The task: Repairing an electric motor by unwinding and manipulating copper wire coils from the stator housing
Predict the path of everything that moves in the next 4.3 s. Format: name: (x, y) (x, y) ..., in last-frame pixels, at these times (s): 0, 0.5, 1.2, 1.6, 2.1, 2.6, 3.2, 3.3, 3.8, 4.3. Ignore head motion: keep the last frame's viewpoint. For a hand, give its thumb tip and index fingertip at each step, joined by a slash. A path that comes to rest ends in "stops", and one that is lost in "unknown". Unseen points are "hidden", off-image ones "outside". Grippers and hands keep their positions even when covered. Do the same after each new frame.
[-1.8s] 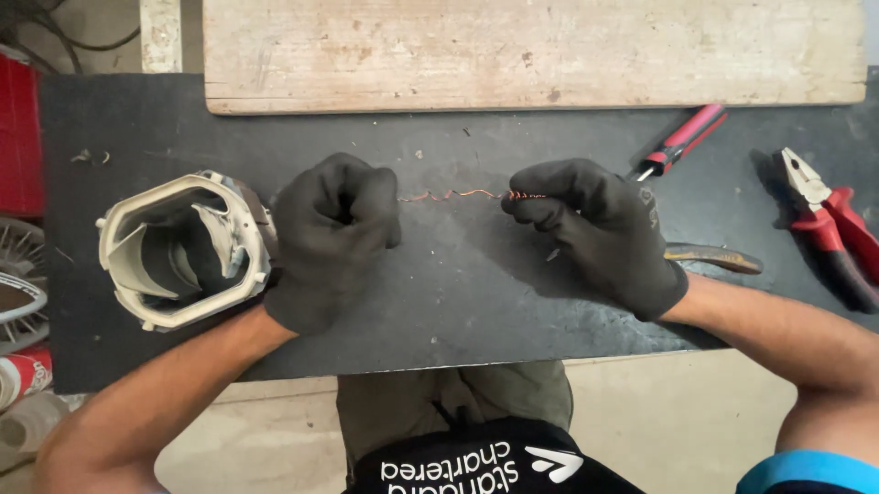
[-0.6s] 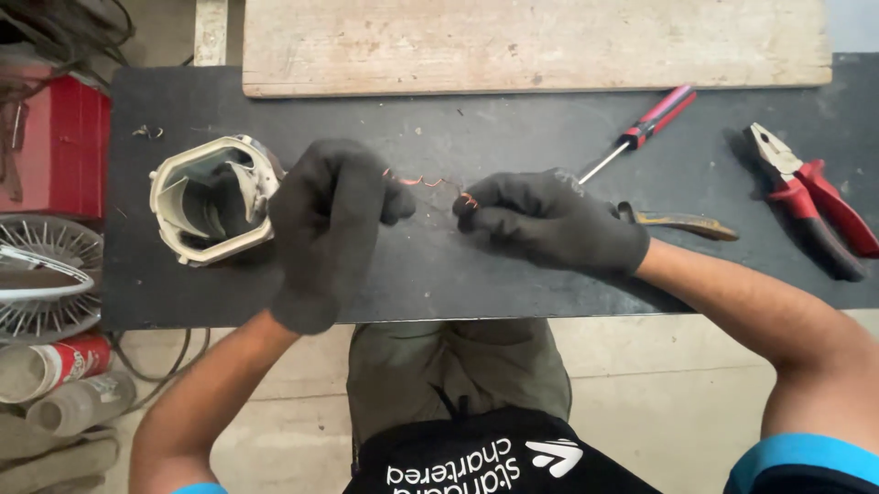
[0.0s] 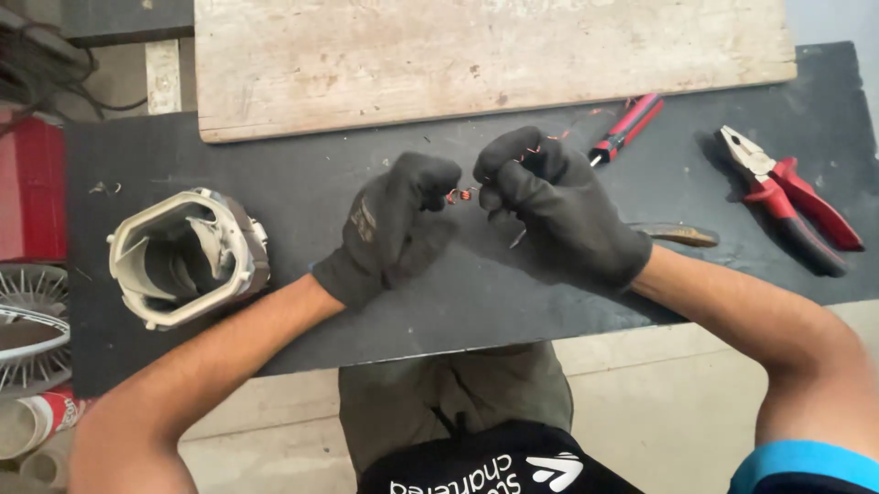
coiled copper wire: (464, 195) (451, 196) (462, 210) (464, 216) (461, 212) (462, 233) (510, 199) (513, 202) (477, 184) (464, 199)
left hand: (448, 202)/(450, 178) (439, 211)/(447, 195) (451, 237)/(448, 209) (439, 232)/(441, 210) (448, 227)/(447, 215) (458, 238)/(454, 223) (458, 273)/(450, 244) (456, 268)/(455, 238) (450, 224)/(448, 195) (456, 225)/(452, 209)
right hand: (503, 166)/(494, 171) (486, 193)/(488, 185) (476, 219)/(493, 212) (481, 223)/(487, 211) (479, 216)/(485, 204) (470, 227)/(480, 221) (465, 230)/(481, 227) (467, 217)/(479, 212) (480, 193)/(492, 190) (474, 194)/(479, 200)

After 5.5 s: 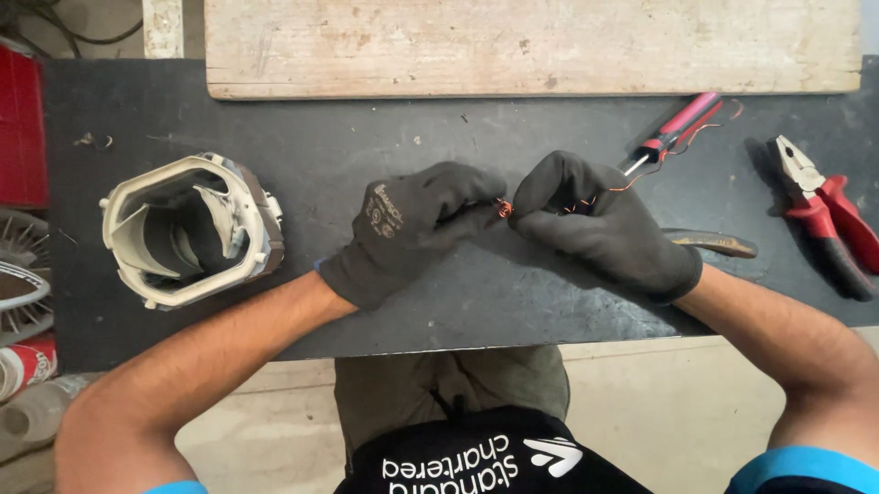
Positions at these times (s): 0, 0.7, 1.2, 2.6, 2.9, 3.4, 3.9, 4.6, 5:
coiled copper wire: (505, 209) (515, 191) (512, 198) (482, 160) (495, 172) (502, 175) (501, 179) (512, 225) (513, 218)
left hand: (494, 209)/(497, 189) (499, 214)/(510, 184) (488, 213)/(496, 193) (475, 174)/(474, 189) (488, 182)/(482, 201) (486, 194)/(488, 190) (484, 191)/(489, 188) (499, 226)/(484, 209) (511, 249)/(511, 214)
right hand: (519, 221)/(529, 220) (540, 193)/(543, 190) (544, 163)/(540, 162) (571, 146)/(645, 102) (528, 177)/(526, 168) (519, 177)/(523, 170) (516, 193)/(522, 189) (511, 226)/(529, 232) (503, 209)/(521, 209)

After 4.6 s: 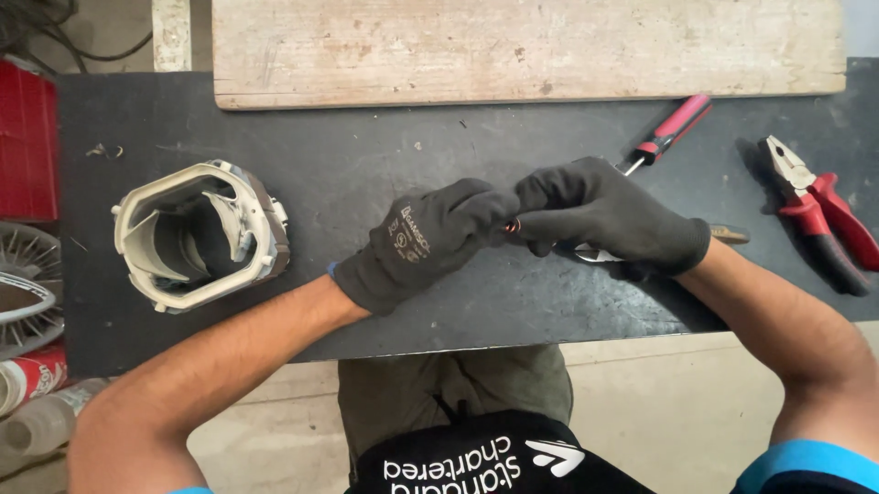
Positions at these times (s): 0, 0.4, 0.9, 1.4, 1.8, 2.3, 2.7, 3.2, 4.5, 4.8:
coiled copper wire: (512, 226) (514, 220) (516, 212) (508, 211) (500, 181) (492, 196) (493, 199) (509, 223) (475, 168) (386, 110)
left hand: (500, 228)/(486, 211) (513, 249)/(511, 215) (496, 208)/(485, 174) (524, 243)/(519, 227) (494, 185)/(498, 172) (486, 189)/(489, 170) (472, 191)/(494, 182) (500, 209)/(488, 202) (443, 143)/(451, 136) (324, 85)/(333, 68)
right hand: (512, 227)/(530, 233) (504, 212)/(521, 211) (514, 204)/(524, 205) (498, 218)/(534, 206) (529, 185)/(537, 188) (508, 210)/(520, 214) (514, 208)/(511, 204) (523, 195)/(519, 195) (509, 204)/(518, 200) (528, 178)/(522, 162)

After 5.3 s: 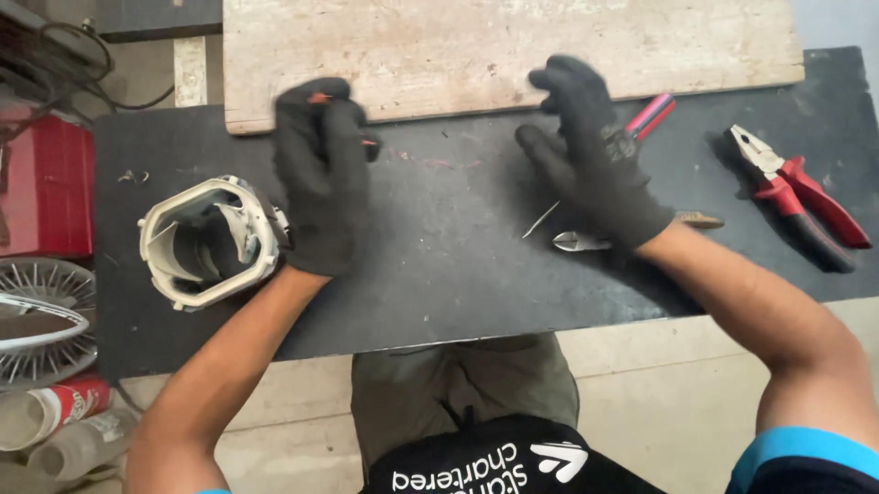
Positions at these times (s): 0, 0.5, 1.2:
coiled copper wire: (382, 148) (416, 137) (430, 163)
left hand: (331, 108)/(341, 92) (383, 120)/(382, 108) (404, 142)/(408, 130)
right hand: (527, 127)/(526, 93) (744, 175)/(776, 146) (552, 224)/(554, 175)

